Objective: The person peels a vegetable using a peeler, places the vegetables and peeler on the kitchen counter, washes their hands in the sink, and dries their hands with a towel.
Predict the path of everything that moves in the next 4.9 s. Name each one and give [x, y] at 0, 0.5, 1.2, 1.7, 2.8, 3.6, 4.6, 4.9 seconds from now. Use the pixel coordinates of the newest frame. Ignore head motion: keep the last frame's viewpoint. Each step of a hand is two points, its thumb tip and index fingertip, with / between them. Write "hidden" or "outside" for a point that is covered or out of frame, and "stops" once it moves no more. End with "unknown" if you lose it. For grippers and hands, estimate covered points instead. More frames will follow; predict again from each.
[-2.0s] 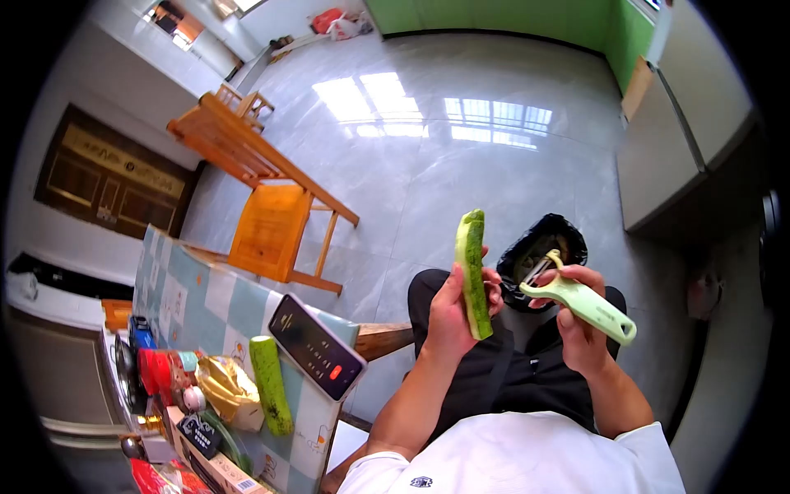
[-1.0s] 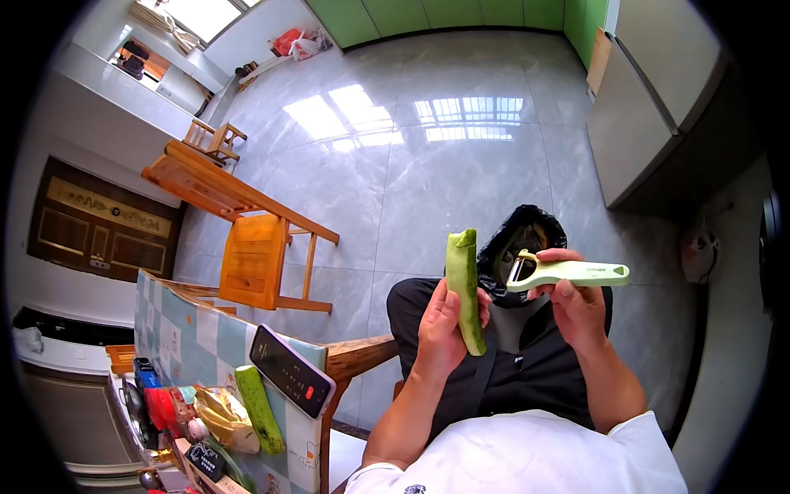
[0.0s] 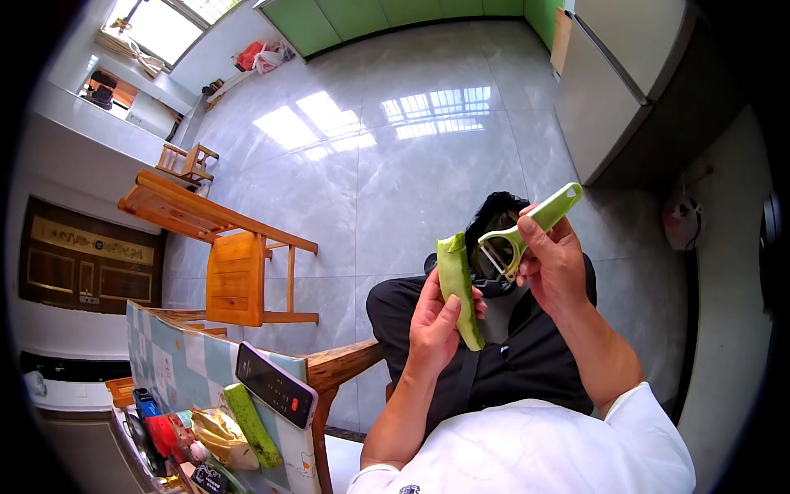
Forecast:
partly peeled green gourd piece: [458, 289] [466, 296] [468, 280] [467, 277] [475, 280] [474, 279] [479, 288] [479, 289]
light green Y-shaped peeler: [531, 226] [545, 231] [537, 225] [532, 219] [512, 218] [506, 221] stops
left hand: [454, 297]/[453, 262] [453, 289]/[463, 268] [480, 296]/[441, 242] [483, 298]/[446, 243] [498, 300]/[458, 251] stops
right hand: [529, 218]/[525, 215] [536, 226]/[539, 215] [532, 218]/[527, 222] [534, 211]/[524, 221] [516, 213]/[513, 219] [510, 211]/[507, 221] [509, 219]/[507, 226] [505, 221]/[506, 225]

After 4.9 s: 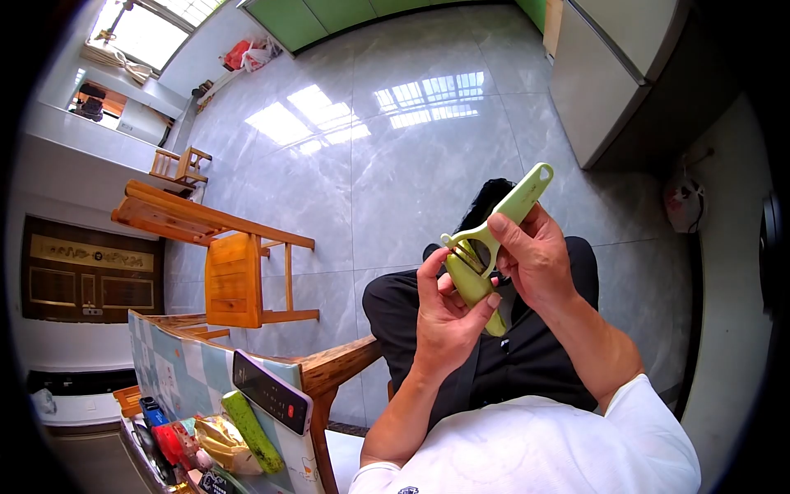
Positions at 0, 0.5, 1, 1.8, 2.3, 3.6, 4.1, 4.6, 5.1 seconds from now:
partly peeled green gourd piece: [474, 289] [475, 291] [474, 293] [483, 292] [488, 295] [504, 266] [502, 258] [488, 269] [491, 277]
light green Y-shaped peeler: [500, 219] [500, 221] [502, 224] [508, 216] [519, 219] [528, 205] [519, 197] [512, 204] [513, 200]
left hand: [495, 298]/[449, 247] [492, 299]/[448, 248] [489, 301]/[451, 251] [499, 303]/[462, 250] [498, 306]/[469, 250] [510, 282]/[493, 232] [495, 255]/[484, 213] [471, 249]/[475, 218] [476, 256]/[472, 226]
right hand: [499, 215]/[500, 219] [502, 215]/[500, 220] [505, 216]/[504, 223] [509, 212]/[507, 217] [525, 211]/[522, 216] [533, 200]/[528, 204] [513, 196]/[514, 200] [505, 206]/[508, 205] [513, 195]/[512, 200]

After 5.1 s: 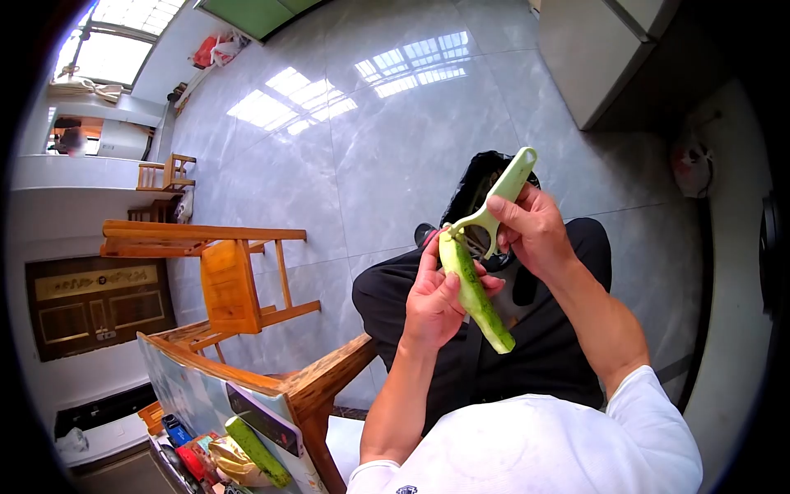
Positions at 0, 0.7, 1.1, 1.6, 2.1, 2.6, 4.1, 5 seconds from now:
partly peeled green gourd piece: [473, 294] [467, 307] [467, 304] [467, 297] [465, 285] [463, 272] stops
light green Y-shaped peeler: [496, 201] [485, 235] [480, 240] [478, 227] [485, 196] [501, 185] [484, 259] [487, 266]
left hand: [453, 274]/[450, 230] [440, 264]/[465, 243] [443, 253]/[475, 236] [438, 253]/[465, 231] [440, 245]/[458, 223] [443, 235]/[467, 235] [434, 236]/[477, 230] [435, 236]/[474, 235]
right hand: [495, 196]/[496, 200] [483, 231]/[482, 235] [476, 242]/[472, 241] [476, 227]/[475, 233] [486, 189]/[486, 196] [496, 180]/[498, 185] [484, 255]/[475, 258] [488, 263]/[475, 264]

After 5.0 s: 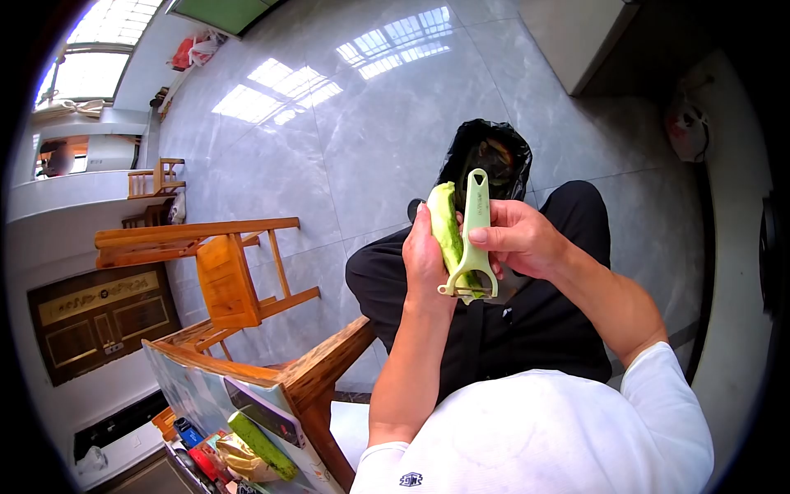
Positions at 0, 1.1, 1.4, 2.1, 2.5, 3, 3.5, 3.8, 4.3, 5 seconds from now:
partly peeled green gourd piece: [449, 242] [447, 226] [446, 226] [444, 227] [451, 230] [455, 238] [454, 239] [446, 229] [452, 218] [437, 204]
light green Y-shaped peeler: [474, 235] [466, 208] [463, 207] [458, 211] [464, 202] [465, 186] [468, 160] [471, 151] [485, 150] [486, 177]
left hand: [419, 208]/[460, 203] [418, 194]/[469, 194] [418, 192]/[468, 190] [421, 198]/[461, 198] [424, 202]/[468, 204] [422, 203]/[465, 209] [425, 206]/[466, 218] [423, 200]/[458, 211] [429, 193]/[457, 205] [408, 188]/[447, 181]
right hand: [475, 230]/[462, 233] [467, 206]/[454, 206] [463, 208]/[452, 207] [456, 212]/[446, 211] [464, 199]/[453, 200] [465, 183]/[456, 186] [473, 145]/[473, 156] [476, 140]/[475, 146] [478, 152]/[482, 150] [487, 167]/[485, 173]

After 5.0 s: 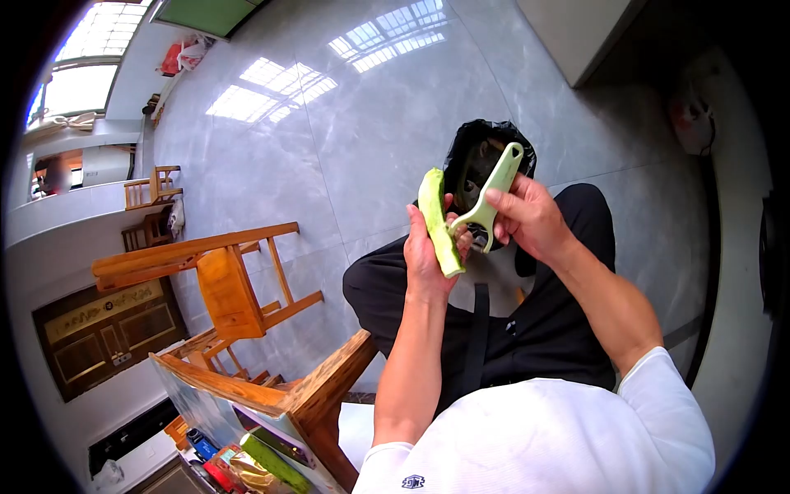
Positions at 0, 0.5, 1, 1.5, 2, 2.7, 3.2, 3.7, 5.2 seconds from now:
partly peeled green gourd piece: [437, 224] [435, 237] [436, 250] [441, 256] [442, 254] [441, 249] [418, 259] [411, 262] [435, 255]
light green Y-shaped peeler: [490, 199] [473, 246] [467, 261] [463, 264] [459, 252] [461, 255] [436, 265] [427, 270] [444, 257]
left hand: [405, 207]/[448, 198] [411, 218]/[449, 213] [410, 236]/[454, 223] [415, 244]/[457, 235] [418, 246]/[461, 243] [416, 247]/[452, 241] [371, 244]/[429, 227] [391, 231]/[429, 222] [413, 230]/[455, 238]
right hand: [492, 189]/[489, 194] [475, 237]/[458, 231] [468, 256]/[452, 244] [465, 257]/[451, 251] [462, 249]/[448, 242] [468, 257]/[439, 228] [437, 272]/[415, 239] [426, 277]/[407, 242] [446, 256]/[434, 232]

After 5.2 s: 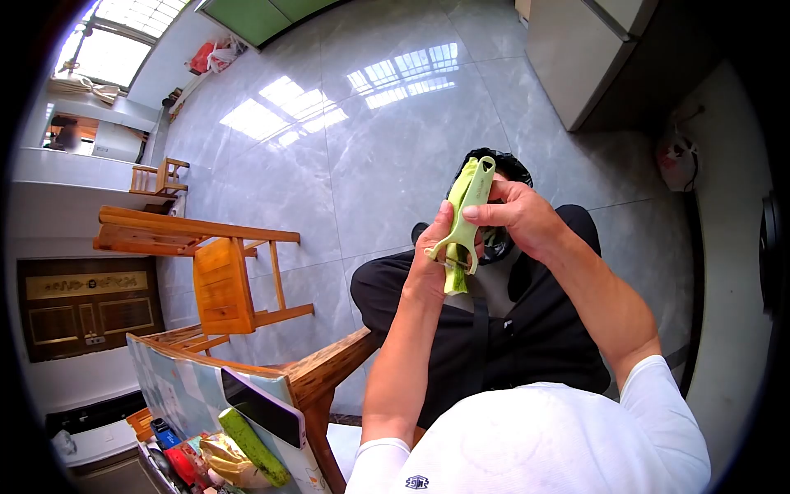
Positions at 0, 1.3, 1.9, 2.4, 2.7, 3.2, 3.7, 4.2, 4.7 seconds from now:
partly peeled green gourd piece: [454, 225] [460, 238] [465, 226] [466, 229] [465, 228] [465, 237] [452, 232] [449, 224] [456, 218]
light green Y-shaped peeler: [467, 215] [474, 179] [478, 173] [476, 172] [477, 168] [477, 164] [488, 161] [485, 162] [471, 210]
left hand: [440, 199]/[471, 214] [437, 216]/[469, 230] [452, 213]/[471, 215] [467, 225]/[473, 206] [471, 228]/[464, 190] [470, 232]/[469, 203] [454, 227]/[461, 218] [436, 213]/[458, 211] [445, 209]/[472, 208]
right hand: [470, 209]/[459, 198] [480, 168]/[466, 164] [479, 162]/[466, 161] [478, 161]/[465, 163] [479, 157]/[467, 158] [480, 152]/[471, 157] [489, 154]/[484, 158] [483, 157]/[484, 162] [471, 202]/[465, 210]

